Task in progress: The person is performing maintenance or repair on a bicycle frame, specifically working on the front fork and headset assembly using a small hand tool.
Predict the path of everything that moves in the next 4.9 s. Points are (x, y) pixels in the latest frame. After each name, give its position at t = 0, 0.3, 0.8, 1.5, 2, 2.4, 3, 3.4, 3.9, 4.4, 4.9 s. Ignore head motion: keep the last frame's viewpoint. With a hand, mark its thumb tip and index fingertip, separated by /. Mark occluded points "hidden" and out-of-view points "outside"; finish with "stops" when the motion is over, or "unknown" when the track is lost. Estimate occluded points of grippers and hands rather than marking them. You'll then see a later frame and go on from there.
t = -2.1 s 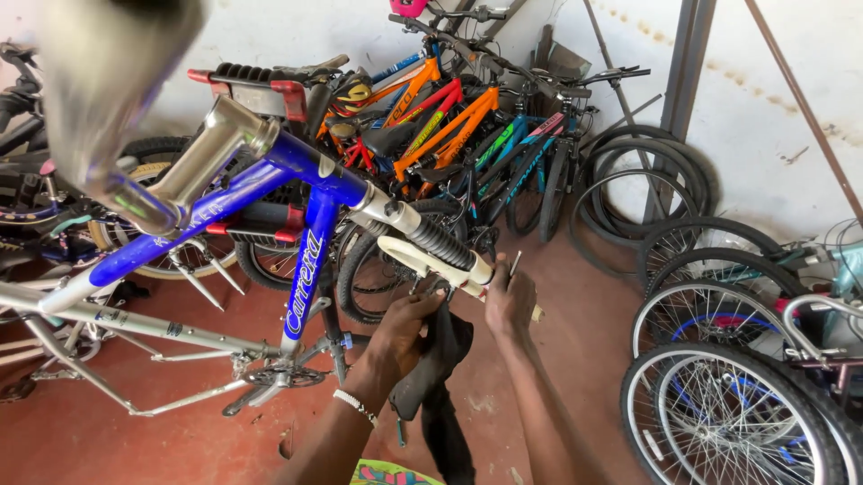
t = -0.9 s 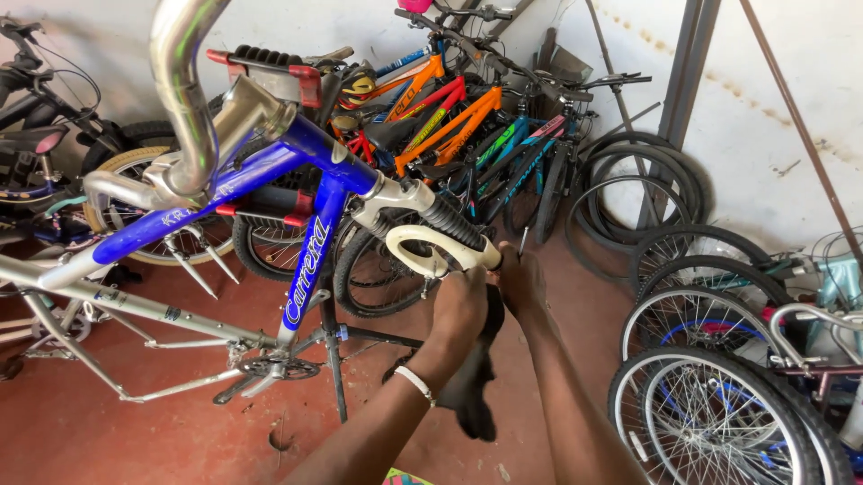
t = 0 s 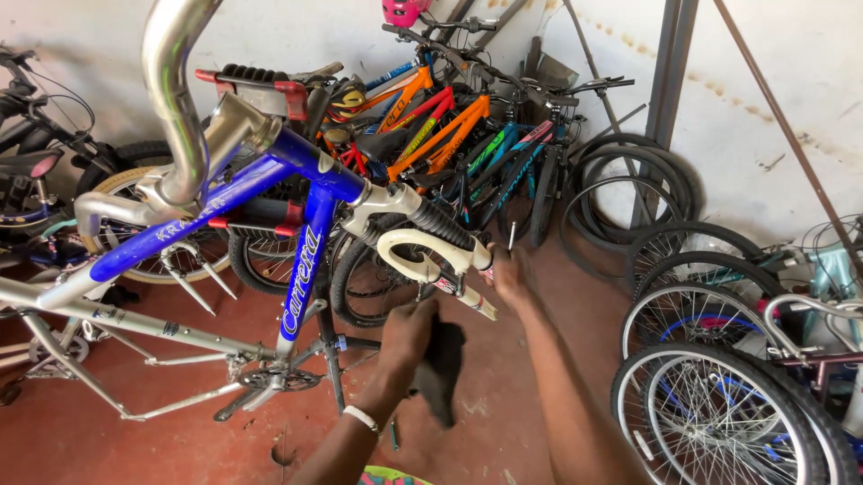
black cloth rag: (440, 366) (419, 386) (444, 329) (451, 364) (437, 334) (462, 337) (441, 362) (434, 350) (435, 298) (375, 217) (375, 217)
silver Allen key: (511, 237) (521, 285) hidden hidden hidden hidden (504, 258) (506, 289) (475, 238) (480, 144) (510, 183)
cream bicycle fork with silver handlebar: (429, 245) (432, 238) (432, 239) (429, 226) (424, 218) (431, 222) (431, 228) (424, 202) stops
left hand: (437, 304)/(438, 319) (428, 303)/(419, 286) (456, 290)/(434, 284) (462, 285)/(453, 293) (454, 289)/(457, 274) (474, 291)/(467, 285) (448, 312)/(461, 292) (443, 320)/(456, 322) (427, 282)/(402, 247) (461, 264)/(476, 283) (506, 230)/(525, 217)
right hand: (489, 246)/(484, 277) (490, 235)/(486, 264) (489, 226)/(486, 253) (459, 275)/(470, 265) (459, 276)/(468, 296) (484, 269)/(490, 271) (492, 267)/(499, 257) (496, 305)/(496, 307) (450, 258)/(443, 255) (469, 146)/(463, 153) (520, 227)/(516, 220)

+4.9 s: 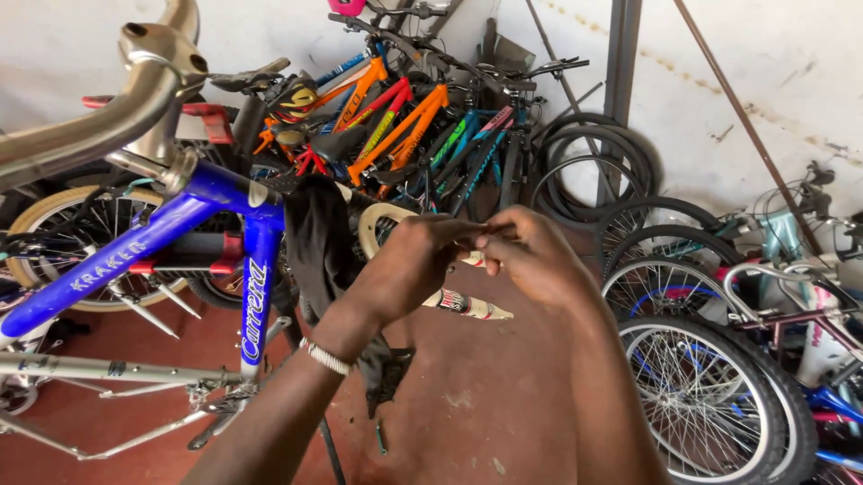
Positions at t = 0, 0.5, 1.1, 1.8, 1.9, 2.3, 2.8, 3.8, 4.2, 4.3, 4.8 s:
silver Allen key: (471, 198) (506, 235) (505, 240) (498, 250) (501, 245) (498, 243) (505, 245) (513, 254) (540, 239) (512, 229) (477, 217)
left hand: (470, 252)/(489, 237) (474, 263)/(489, 258) (483, 257)/(496, 254) (479, 266)/(484, 260) (479, 265)/(482, 253) (478, 261)/(486, 251) (481, 262)/(490, 255) (466, 274)/(473, 268) (442, 227)/(455, 219) (423, 206)/(440, 198) (425, 171)/(437, 191)
right hand: (486, 244)/(483, 234) (499, 244)/(504, 237) (496, 238)/(503, 241) (485, 250)/(495, 234) (485, 249)/(497, 242) (491, 253)/(496, 244) (496, 252)/(495, 238) (506, 250)/(503, 246) (554, 232)/(543, 228) (523, 223)/(516, 221) (487, 209)/(480, 209)

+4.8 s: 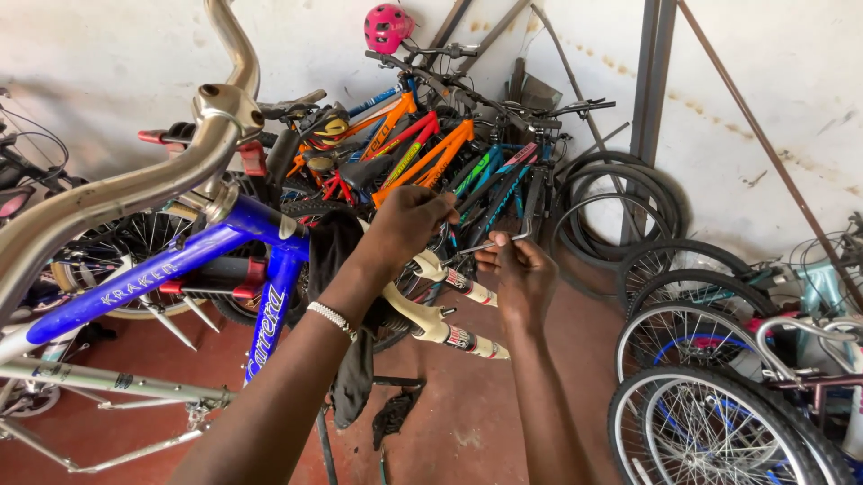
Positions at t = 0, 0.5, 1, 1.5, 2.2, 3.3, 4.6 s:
silver Allen key: (492, 244) (494, 242) (505, 230) (502, 232) (498, 239) (578, 257) (566, 407)
left hand: (442, 199)/(453, 219) (467, 214)/(475, 233) (482, 249)/(489, 241) (488, 255)/(486, 243) (468, 271)/(466, 258) (506, 261)/(520, 275) (516, 423)/(534, 434)
right hand: (502, 237)/(495, 237) (499, 233)/(495, 239) (500, 232)/(491, 221) (494, 238)/(497, 230) (500, 236)/(500, 232) (586, 245)/(576, 242) (573, 395)/(545, 403)

